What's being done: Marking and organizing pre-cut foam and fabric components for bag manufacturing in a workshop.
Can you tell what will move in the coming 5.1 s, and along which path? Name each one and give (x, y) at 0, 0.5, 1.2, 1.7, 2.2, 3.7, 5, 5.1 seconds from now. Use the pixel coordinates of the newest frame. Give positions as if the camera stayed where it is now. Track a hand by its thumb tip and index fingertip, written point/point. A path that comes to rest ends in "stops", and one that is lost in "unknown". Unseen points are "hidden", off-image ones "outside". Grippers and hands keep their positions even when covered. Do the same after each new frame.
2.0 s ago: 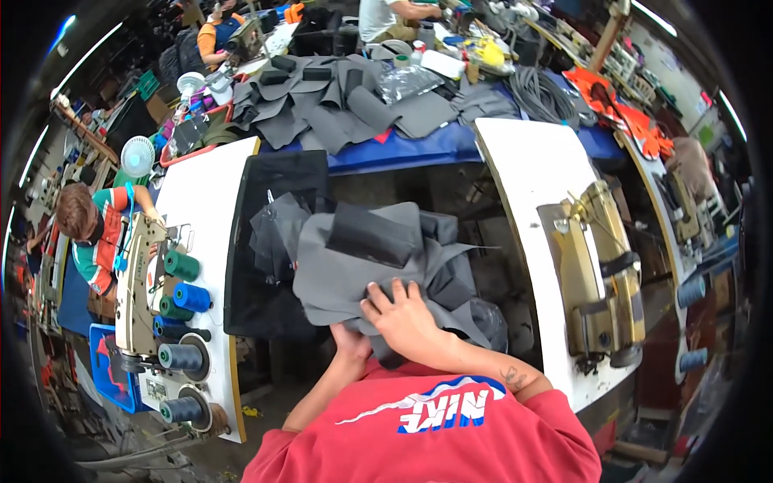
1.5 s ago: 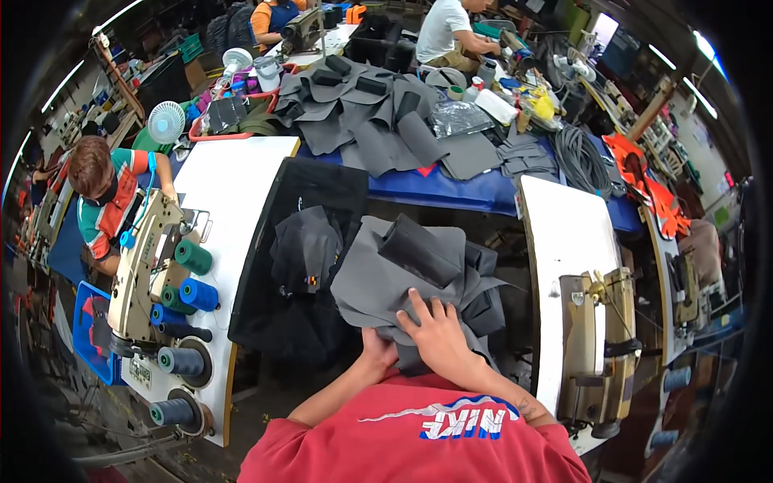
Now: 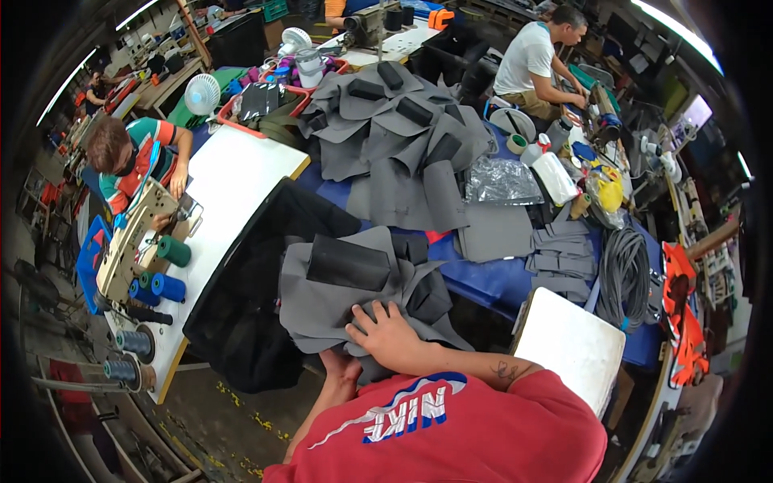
stack of gray panels with black pockets: (356, 290) (314, 247) (435, 97) (440, 112) (426, 75) stops
left hand: (316, 327)/(337, 308) (301, 311)/(314, 288) (408, 162)/(417, 161) (387, 179)/(387, 178) (374, 196)/(375, 195) (338, 204)/(329, 194) (340, 188)/(331, 189) (336, 183)/(330, 187)
right hand: (368, 341)/(351, 324) (350, 315)/(331, 298) (439, 180)/(431, 152) (436, 190)/(441, 169) (375, 100)/(368, 81) (382, 111)/(376, 97) (335, 79)/(326, 71) (326, 88)/(318, 83)

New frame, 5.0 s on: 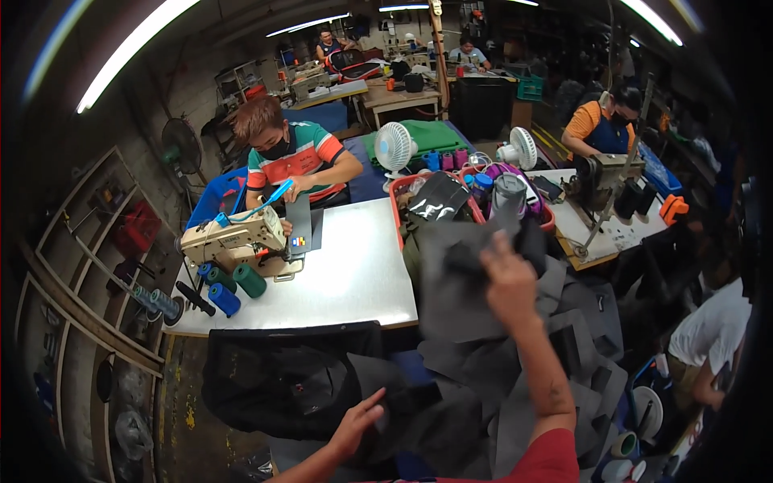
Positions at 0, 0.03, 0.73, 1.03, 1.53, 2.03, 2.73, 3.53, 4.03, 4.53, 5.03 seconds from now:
bundle of gray fabric and foam panels: (396, 405) (395, 400) (398, 404) (359, 395) (353, 402) (356, 395) (356, 400) (354, 390) (373, 385) (370, 394) (333, 390)
left hand: (375, 408)/(382, 391) (374, 404)/(384, 389) (355, 422)/(371, 423) (319, 419)/(330, 412) (319, 431)/(324, 429) (324, 422)/(328, 418) (323, 427)/(332, 425) (330, 429)/(339, 417) (337, 426)/(338, 411) (328, 420)/(343, 411) (298, 408)/(308, 402)
right hand: (497, 275)/(493, 257) (471, 288)/(466, 273) (388, 459)/(371, 447) (477, 294)/(478, 276) (500, 285)/(500, 274) (448, 352)/(446, 317) (482, 327)/(476, 300) (388, 423)/(356, 405) (365, 421)/(342, 402) (348, 446)/(348, 430) (505, 334)/(528, 314)

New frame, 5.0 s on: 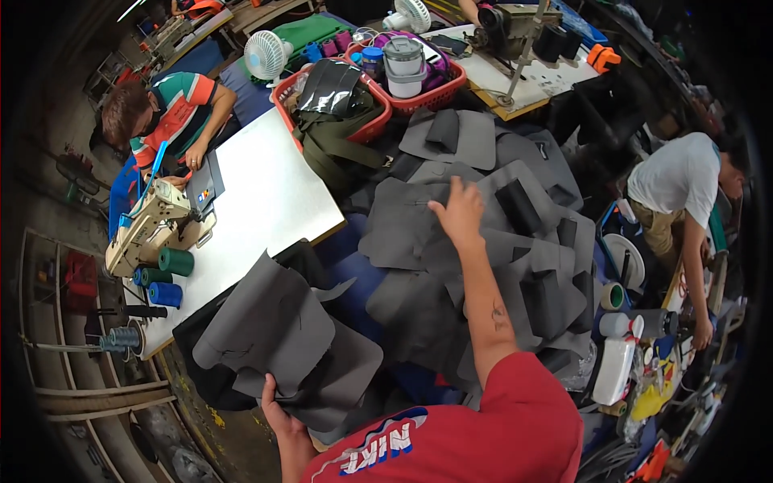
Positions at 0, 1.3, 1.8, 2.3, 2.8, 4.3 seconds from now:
bundle of gray fabric and foam panels: (287, 338) (279, 360) (276, 365) (267, 383) (266, 391) (298, 318)
bunch of gray pocket panels: (441, 217) (412, 182) (428, 120) (423, 111) (461, 145) (490, 287)
left hand: (266, 375)/(273, 362) (262, 396)/(269, 383) (262, 400)/(267, 386) (259, 413)/(262, 400) (258, 424)/(262, 411) (261, 364)/(277, 343)
right hand: (437, 205)/(455, 177) (389, 222)/(379, 202) (457, 105)/(461, 101) (477, 91)/(472, 73) (504, 153)/(507, 128) (308, 387)/(291, 372)

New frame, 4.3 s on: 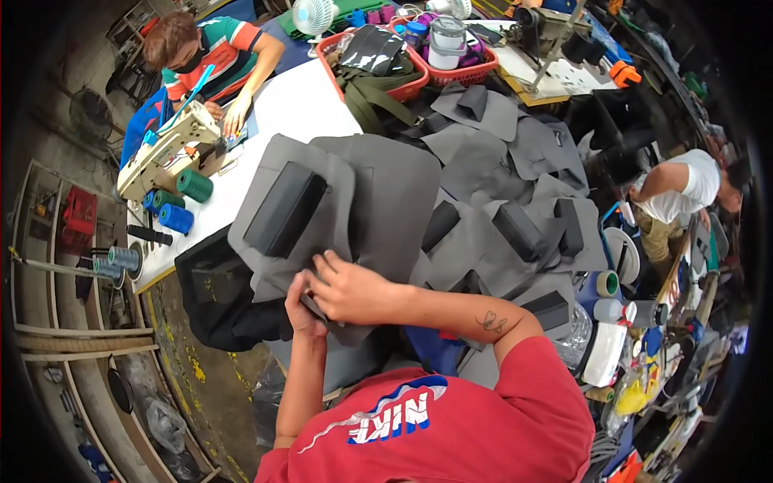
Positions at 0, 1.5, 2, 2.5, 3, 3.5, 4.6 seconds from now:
bundle of gray fabric and foam panels: (332, 229) (229, 290) (222, 312) (223, 323) (221, 318) (223, 320) (218, 312)
gray panel with black pocket: hidden hidden hidden (439, 163) (463, 129) (433, 155) (557, 257)
left hand: (282, 275)/(303, 256) (206, 351)/(213, 338) (213, 372)/(213, 361) (210, 384)/(212, 372) (210, 382)/(213, 369) (211, 386)/(213, 373) (201, 375)/(204, 363)
right hand: (329, 301)/(315, 283) (545, 293)/(575, 261) (417, 297)/(403, 273) (451, 170)/(455, 149) (496, 142)/(500, 134) (471, 157)/(486, 153) (549, 281)/(579, 257)

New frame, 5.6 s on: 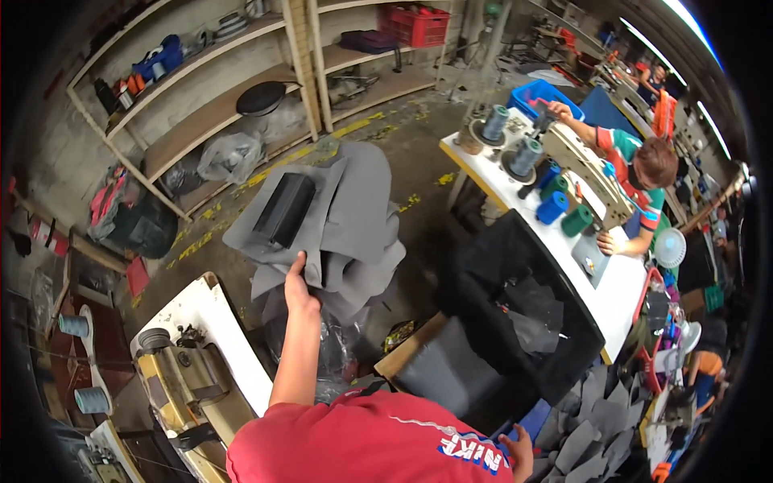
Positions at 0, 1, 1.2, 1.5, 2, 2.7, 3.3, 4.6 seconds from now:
bundle of gray fabric and foam panels: (320, 227) (279, 232) (282, 215) (284, 188) (274, 171) (262, 165) (267, 208) (256, 185)
small dark gray fabric piece: hidden (380, 289) (380, 289) (380, 289) (380, 289) (380, 289) (380, 289) (358, 158)
left hand: (301, 251)/(311, 247) (248, 275)/(257, 268) (249, 248)/(258, 242) (263, 209)/(268, 207) (253, 186)/(258, 187) (235, 179)/(243, 180) (249, 221)/(256, 226) (241, 202)/(247, 209)
right hand: (498, 438)/(515, 427) (503, 332)/(519, 313) (487, 332)/(504, 313) (494, 341)/(509, 320) (500, 350)/(524, 334) (489, 326)/(515, 313) (410, 249)/(415, 245) (372, 177)/(368, 176)

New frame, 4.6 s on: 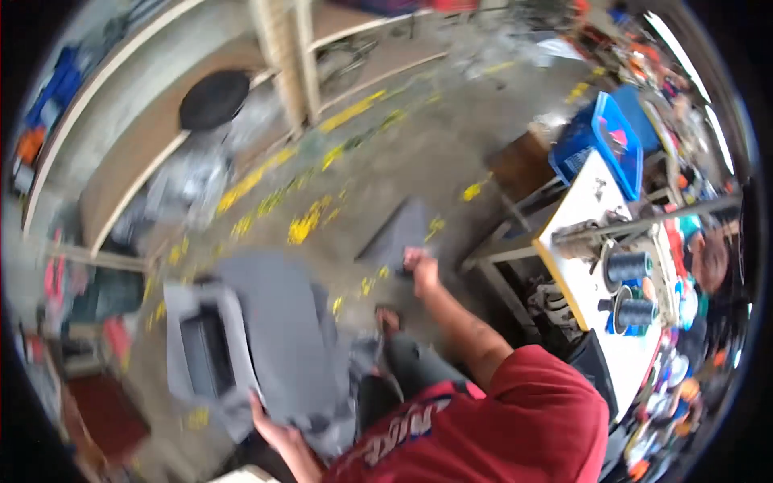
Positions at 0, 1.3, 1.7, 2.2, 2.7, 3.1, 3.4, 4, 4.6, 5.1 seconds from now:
bundle of gray fabric and foam panels: (251, 338) (104, 250) (93, 338) (95, 385) (88, 425) (90, 448) hidden hidden hidden hidden
small dark gray fabric piece: (396, 238) (166, 201) (123, 255) (90, 309) hidden hidden hidden hidden hidden hidden
left hand: (249, 395)/(256, 382) (107, 307)/(119, 298) (109, 354)/(117, 348) (104, 392)/(112, 391) (98, 436)/(101, 431) (98, 456)/(100, 452) unknown
right hand: (412, 255)/(406, 253) (196, 213)/(188, 215) (141, 248)/(138, 253) (97, 300)/(97, 307) (95, 369)/(98, 372) (86, 391)/(88, 393) (90, 427)/(92, 428) (109, 461)/(112, 459) (89, 439)/(89, 437) (103, 466)/(101, 463)

